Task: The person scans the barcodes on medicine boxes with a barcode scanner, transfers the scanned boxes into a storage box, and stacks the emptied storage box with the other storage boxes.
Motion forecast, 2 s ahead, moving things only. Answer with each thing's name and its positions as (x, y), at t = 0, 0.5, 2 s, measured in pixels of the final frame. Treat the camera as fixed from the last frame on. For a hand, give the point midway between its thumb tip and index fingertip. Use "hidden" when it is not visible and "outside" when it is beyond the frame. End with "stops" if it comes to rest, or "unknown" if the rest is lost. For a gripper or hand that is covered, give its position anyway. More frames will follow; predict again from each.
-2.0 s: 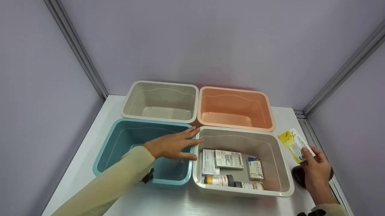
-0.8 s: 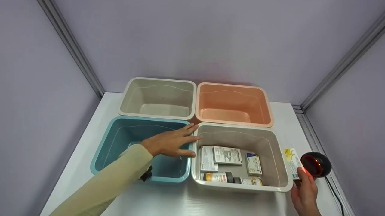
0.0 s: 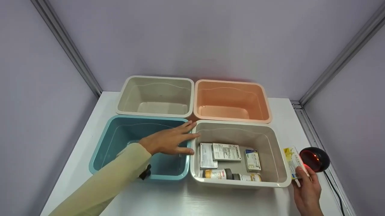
yellow and white medicine box: (295, 164) (294, 163) (301, 138)
right hand: (300, 163) (297, 163) (307, 140)

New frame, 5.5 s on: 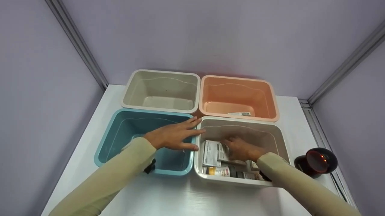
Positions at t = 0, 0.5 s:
white medicine box with dense dark print: (229, 155) (225, 143)

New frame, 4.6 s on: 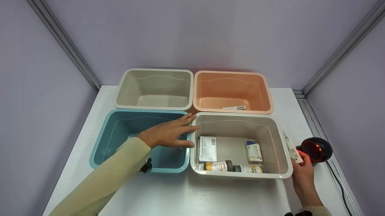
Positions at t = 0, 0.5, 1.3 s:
white medicine box with dense dark print: (292, 148) (294, 146) (308, 114)
right hand: (290, 152) (293, 151) (311, 120)

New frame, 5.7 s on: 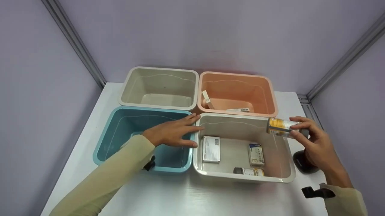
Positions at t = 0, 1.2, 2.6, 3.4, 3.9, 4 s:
dark-capped pill bottle with orange and white label: (285, 128) (307, 166) (308, 171) (309, 172) (318, 151) (317, 141)
right hand: (290, 130) (317, 165) (317, 168) (317, 169) (326, 148) (325, 139)

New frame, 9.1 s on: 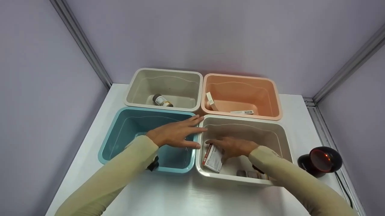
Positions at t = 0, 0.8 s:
white medicine box with red side: (213, 158) (235, 132)
right hand: (214, 151) (241, 131)

